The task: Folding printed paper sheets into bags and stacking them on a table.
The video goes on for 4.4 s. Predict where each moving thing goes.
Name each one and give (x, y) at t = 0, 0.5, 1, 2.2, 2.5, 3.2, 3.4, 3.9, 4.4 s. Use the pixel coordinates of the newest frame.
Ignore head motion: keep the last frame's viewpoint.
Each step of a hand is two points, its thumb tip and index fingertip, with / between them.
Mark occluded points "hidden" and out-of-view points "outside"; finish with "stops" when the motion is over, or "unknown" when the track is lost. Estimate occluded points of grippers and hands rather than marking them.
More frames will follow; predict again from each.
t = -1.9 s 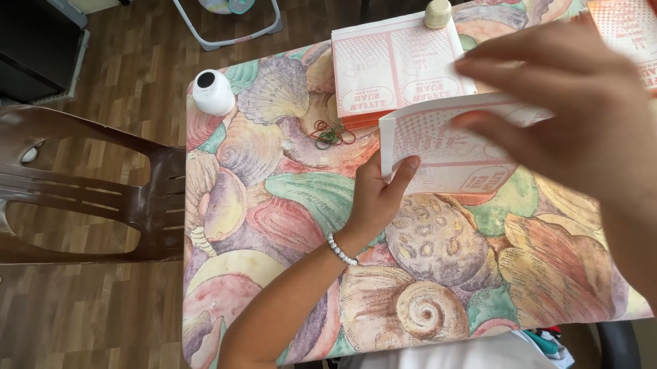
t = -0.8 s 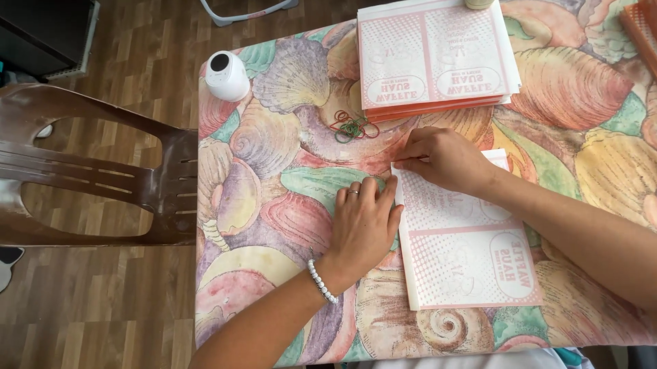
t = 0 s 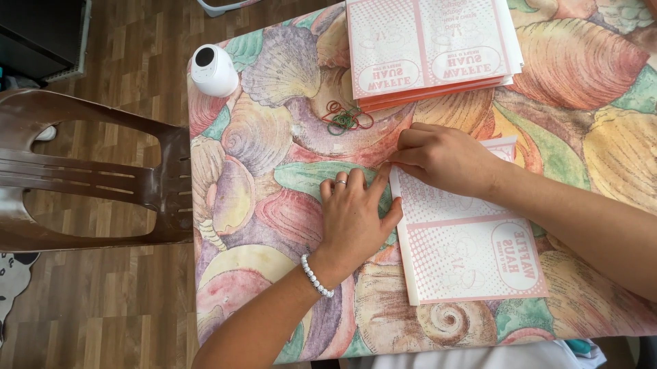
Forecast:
left hand: (398, 203)/(387, 166) (398, 202)/(385, 165) (398, 201)/(387, 163) (408, 204)/(411, 155) (403, 197)/(412, 159) (414, 186)/(435, 150) (411, 184)/(442, 155) (416, 182)/(446, 154) (419, 184)/(445, 156)
right hand: (397, 164)/(401, 164) (418, 168)/(420, 170) (418, 168)/(423, 174) (448, 172)/(431, 163) (449, 170)/(430, 162) (498, 160)/(461, 151) (495, 163)/(464, 158) (501, 162)/(478, 160) (497, 156)/(476, 152)

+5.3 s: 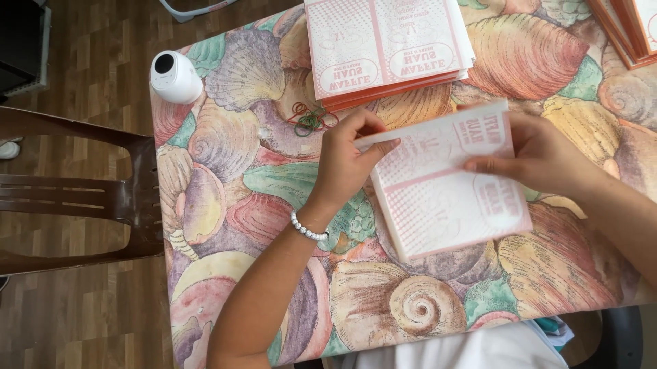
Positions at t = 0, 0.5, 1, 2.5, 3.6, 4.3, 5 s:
printed paper sheet folded into a waffle bag: (447, 179) (475, 139) (474, 157) (427, 156) (374, 182) (398, 174) (436, 199)
left hand: (399, 143)/(380, 131) (398, 154)/(400, 146) (382, 138)/(389, 141) (367, 159)/(367, 141) (336, 149)/(337, 140) (340, 152)/(339, 144) (371, 162)/(374, 157)
right hand: (477, 170)/(464, 139) (500, 135)/(501, 119) (518, 135)/(505, 126) (425, 141)/(440, 96) (430, 196)/(425, 160) (451, 124)/(460, 106) (447, 111)/(463, 103)

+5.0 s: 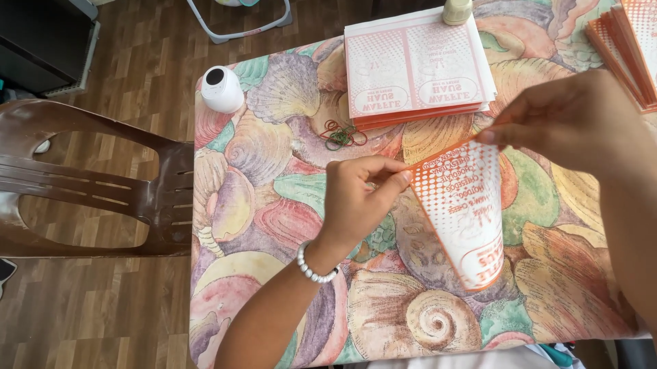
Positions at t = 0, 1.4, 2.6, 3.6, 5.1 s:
printed paper sheet folded into a waffle bag: (464, 210) (479, 179) (481, 176) (474, 172) (487, 173)
left hand: (408, 172)/(411, 168) (434, 201)/(438, 170) (434, 206)/(439, 166) (432, 208)/(436, 166) (420, 168)/(418, 151)
right hand: (477, 134)/(492, 128) (448, 217)/(445, 212) (534, 218)/(512, 205) (530, 149)/(526, 154) (519, 156)/(502, 147)

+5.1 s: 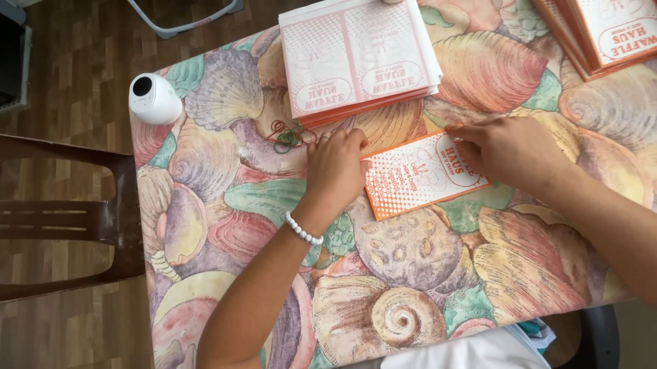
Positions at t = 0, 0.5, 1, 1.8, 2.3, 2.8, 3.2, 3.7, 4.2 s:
printed paper sheet folded into a waffle bag: (423, 172) (443, 172) (603, 1) outside stops
bunch of white and orange printed sheets: (354, 57) (354, 57) (354, 57) (353, 40) (345, 50) (346, 49) stops
left hand: (368, 165)/(364, 148) (400, 143)/(395, 146) (323, 109)/(305, 96) (303, 93)/(289, 81) (312, 108)/(313, 100) (306, 101)/(305, 98) (304, 99)/(304, 94) (300, 96)/(297, 83) (311, 100)/(314, 96)
right hand: (465, 141)/(449, 134) (454, 142)/(442, 141) outside (331, 87)/(319, 73) (345, 65)/(334, 72) (331, 84)/(334, 82) (331, 100)/(332, 92) (331, 89)/(333, 89) (341, 61)/(330, 2)

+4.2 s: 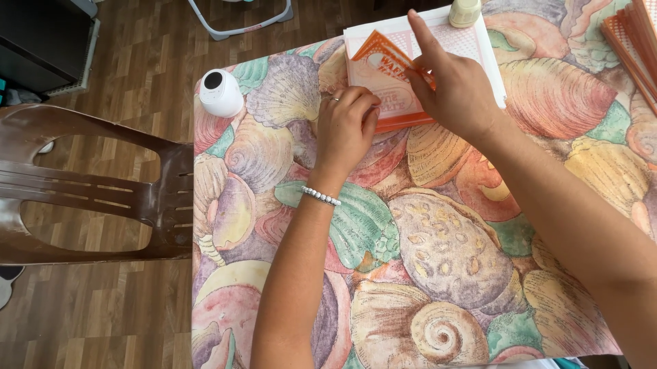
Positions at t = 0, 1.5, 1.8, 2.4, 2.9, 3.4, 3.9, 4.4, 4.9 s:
bunch of white and orange printed sheets: (416, 59) (414, 99) (429, 132) (433, 133) (433, 131) (434, 128) (432, 126) stops
left hand: (376, 109)/(378, 105) (338, 111)/(333, 103) (353, 136)/(356, 130) (351, 147)/(336, 127) (355, 148)/(359, 139) (359, 152)/(360, 138) (359, 151)/(360, 140) (355, 145)/(361, 134) (360, 149)/(354, 125)
right hand: (411, 75)/(414, 19) (456, 84)/(466, 28) (476, 134)/(481, 102) (479, 135)/(500, 87) (481, 138)/(508, 87) (479, 139)/(498, 105) (481, 139)/(485, 120) (482, 136)/(484, 123) (479, 140)/(482, 123)

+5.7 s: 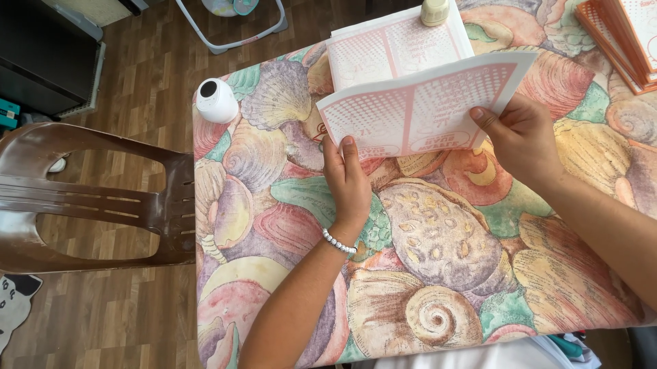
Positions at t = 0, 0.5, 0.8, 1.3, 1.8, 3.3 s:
right hand: (476, 111)/(471, 106) (476, 110)/(469, 101) (472, 114)/(467, 108) (467, 120)/(462, 114) (465, 123)/(460, 118) (480, 76)/(489, 42)

